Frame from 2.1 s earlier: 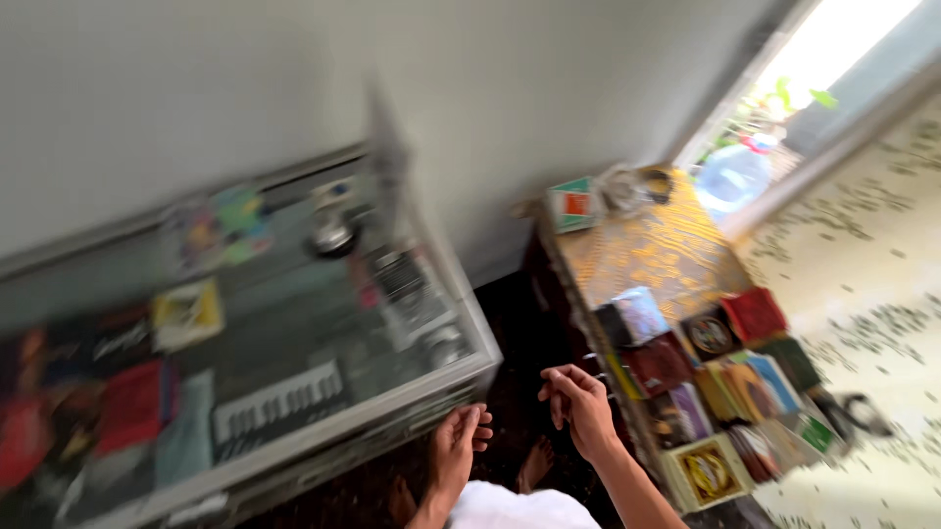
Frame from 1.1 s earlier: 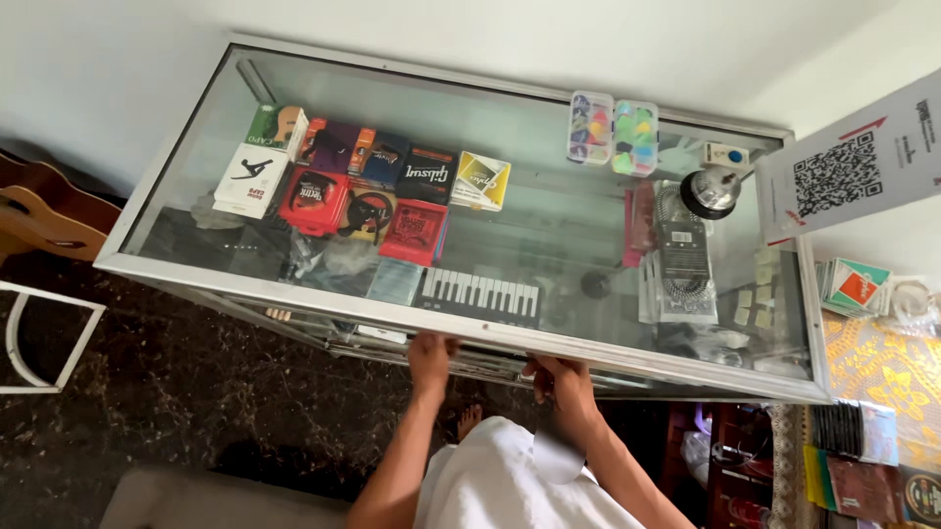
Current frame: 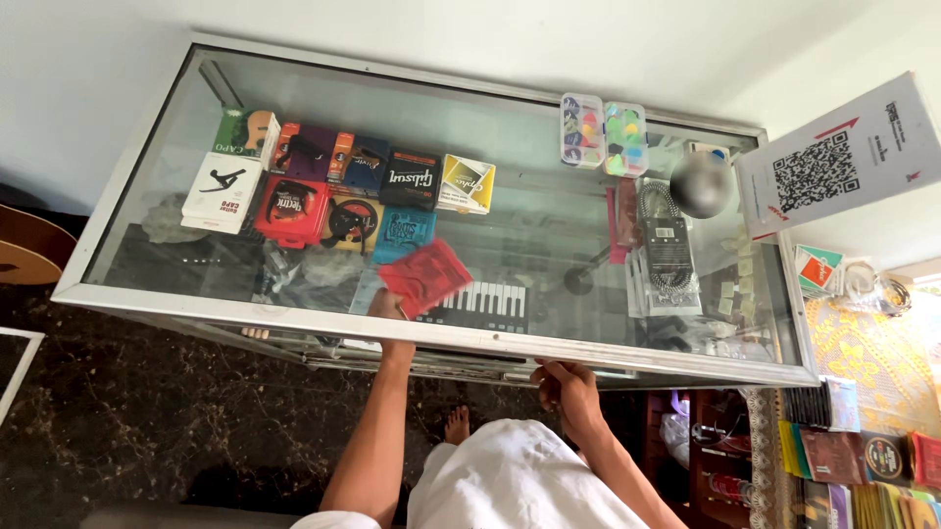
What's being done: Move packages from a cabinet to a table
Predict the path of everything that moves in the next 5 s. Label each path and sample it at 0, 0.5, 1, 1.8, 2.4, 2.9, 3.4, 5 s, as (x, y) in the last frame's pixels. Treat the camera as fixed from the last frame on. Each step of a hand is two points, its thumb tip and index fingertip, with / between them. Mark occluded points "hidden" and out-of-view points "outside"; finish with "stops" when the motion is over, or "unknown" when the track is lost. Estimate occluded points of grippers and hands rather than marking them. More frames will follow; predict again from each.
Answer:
red guitar string packet: (425, 278) (497, 369) (564, 381) (680, 433) (767, 456) (881, 473) outside (937, 456)
left hand: (401, 298)/(396, 305) (484, 330)/(482, 332) (557, 361)/(557, 354) (664, 420)/(658, 420) (748, 443)/(743, 441) (861, 457)/(850, 449) (850, 442)/(845, 441) unknown
right hand: (545, 361)/(536, 367) (537, 365)/(525, 371) (582, 384)/(581, 390) (693, 446)/(689, 450) (787, 477)/(780, 474) (875, 494)/(880, 501) outside (877, 483)/(862, 476)

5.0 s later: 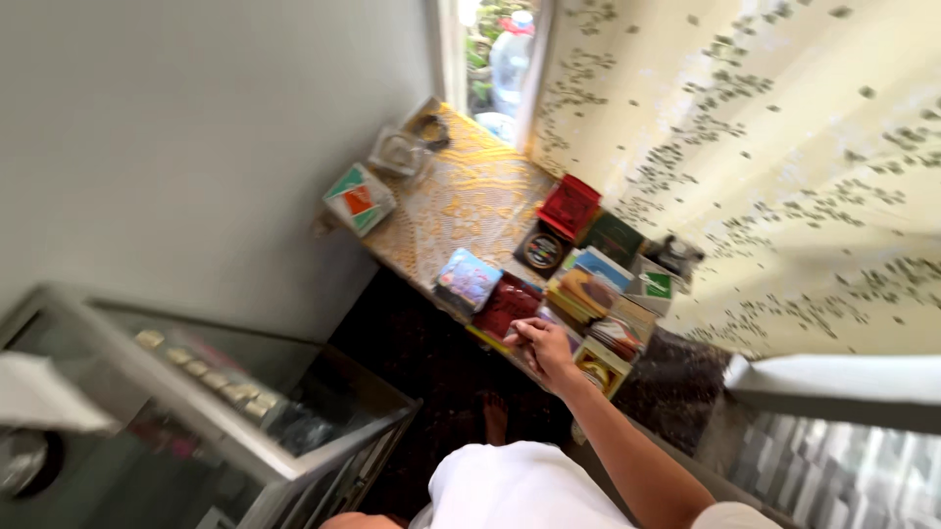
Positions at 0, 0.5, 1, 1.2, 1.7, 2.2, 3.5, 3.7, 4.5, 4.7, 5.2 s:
teal guitar string packet: outside outside outside outside outside outside outside outside outside outside (394, 469)
right hand: (519, 324)/(513, 325) (400, 417)/(395, 423) outside outside outside outside outside outside outside (361, 520)/(366, 523) (421, 456)/(425, 454)

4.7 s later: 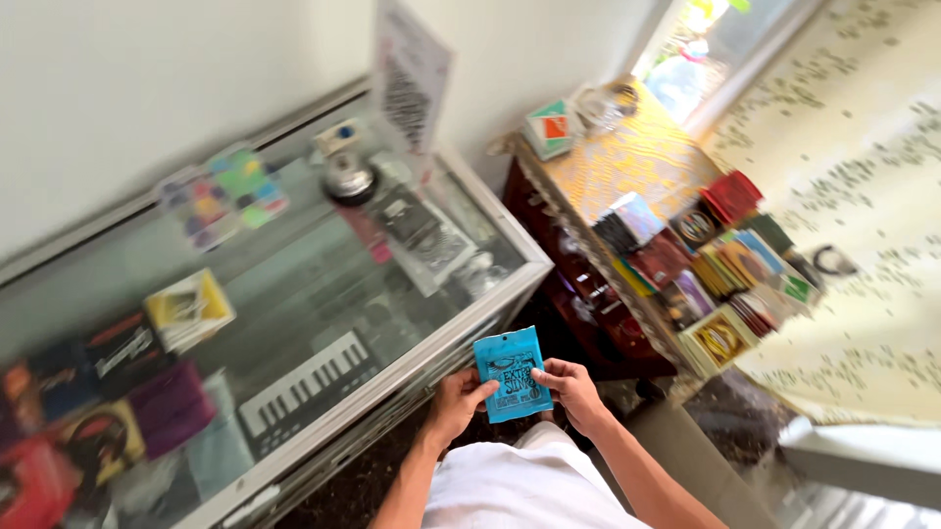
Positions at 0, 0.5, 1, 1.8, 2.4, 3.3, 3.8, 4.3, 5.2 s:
teal guitar string packet: (513, 375) (573, 341) (643, 291) (730, 205) stops
left hand: (496, 384)/(498, 383) (554, 351)/(554, 351) (613, 305)/(612, 304) (666, 258)/(668, 258) (640, 260)/(641, 264) (639, 262)/(642, 265) (589, 294)/(594, 296) (528, 330)/(535, 329) (338, 426)/(351, 423)
right hand: (531, 373)/(532, 378) (591, 344)/(592, 345) (664, 301)/(658, 299) (750, 225)/(747, 224) (744, 212)/(747, 225) (736, 200)/(729, 199) (644, 263)/(640, 263) (557, 301)/(555, 307) (407, 385)/(406, 395)

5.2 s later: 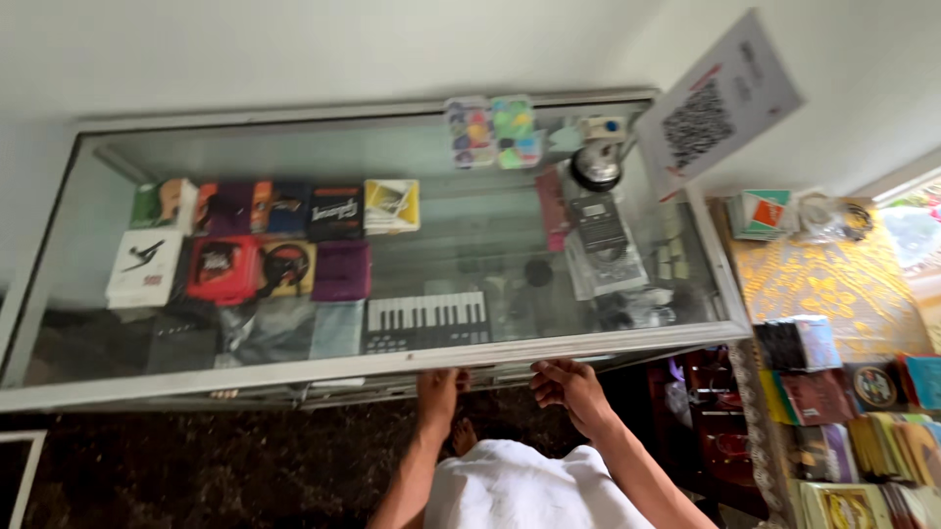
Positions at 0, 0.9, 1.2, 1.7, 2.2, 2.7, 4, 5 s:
purple guitar string packet: (341, 270) (346, 270) (346, 270) (352, 281) (463, 378) (545, 402) (749, 409) (840, 389)
left hand: (457, 361)/(468, 365) (336, 294)/(344, 308) (338, 292)/(343, 307) (329, 308)/(330, 318) (451, 334)/(450, 326) (540, 381)/(538, 372) (750, 404)/(743, 400) (864, 386)/(852, 385)
right hand: (539, 363)/(533, 370) (544, 370)/(535, 373) (537, 372)/(530, 379) (534, 373)/(526, 378) (529, 366)/(518, 373) (564, 383)/(570, 393) (775, 419)/(781, 432) (857, 416)/(853, 419)

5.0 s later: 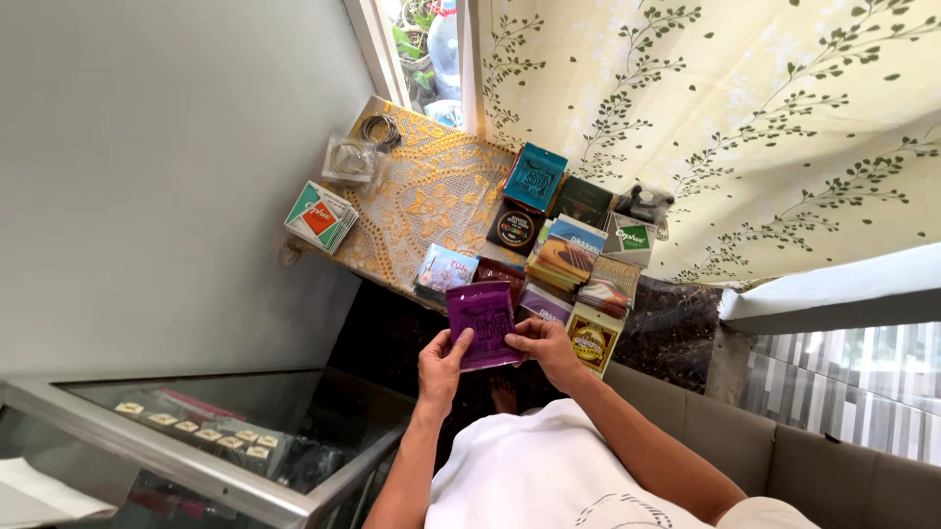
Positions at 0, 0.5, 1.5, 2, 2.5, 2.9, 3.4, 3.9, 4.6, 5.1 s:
purple guitar string packet: (482, 325) (474, 245) (480, 171) stops
left hand: (477, 330)/(475, 331) (469, 322)/(473, 318) (489, 316)/(493, 314) (482, 332)/(487, 329) (449, 371)/(456, 365) (405, 455)/(413, 445) outside outside outside outside
right hand: (505, 337)/(509, 335) (491, 269)/(495, 265) (486, 200)/(486, 193) (486, 205)/(478, 206) (469, 286)/(462, 293) (418, 380)/(415, 390) outside outside outside outside

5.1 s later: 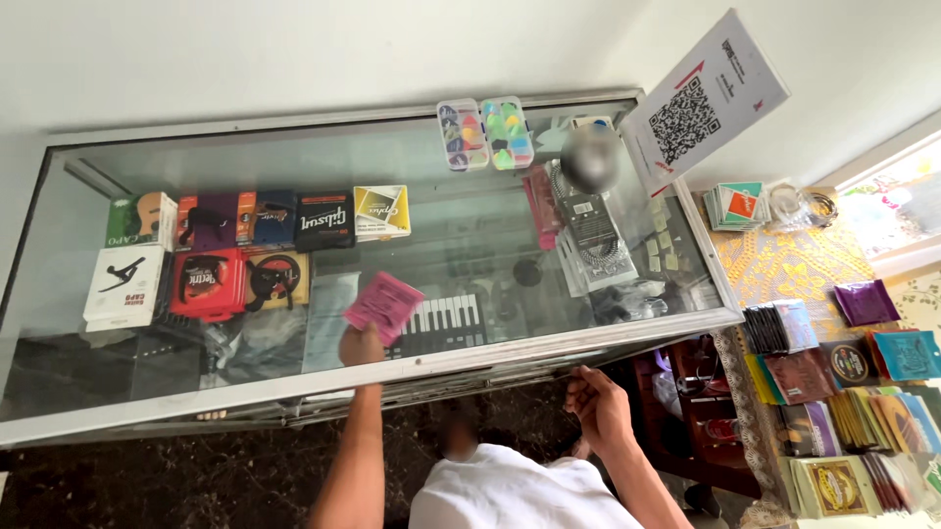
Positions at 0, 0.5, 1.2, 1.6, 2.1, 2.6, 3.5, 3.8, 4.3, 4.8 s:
pink guitar string packet: (384, 307) (491, 404) (572, 401) (639, 407) (744, 397) (810, 365) (890, 296) stops
left hand: (369, 321)/(377, 329) (474, 370)/(471, 378) (563, 380)/(565, 377) (627, 389)/(631, 383) (709, 397)/(701, 398) (778, 364)/(770, 365) (769, 362)/(763, 369) (771, 365)/(767, 370) (780, 365)/(775, 372) (739, 357)/(738, 366)
right hand: (583, 370)/(572, 375) (524, 381)/(521, 370) (581, 391)/(572, 382) (646, 390)/(646, 394) (753, 378)/(759, 394) (815, 394)/(809, 397) (880, 319)/(874, 312) (869, 319)/(867, 315) (891, 314)/(889, 309) (841, 347)/(829, 342)

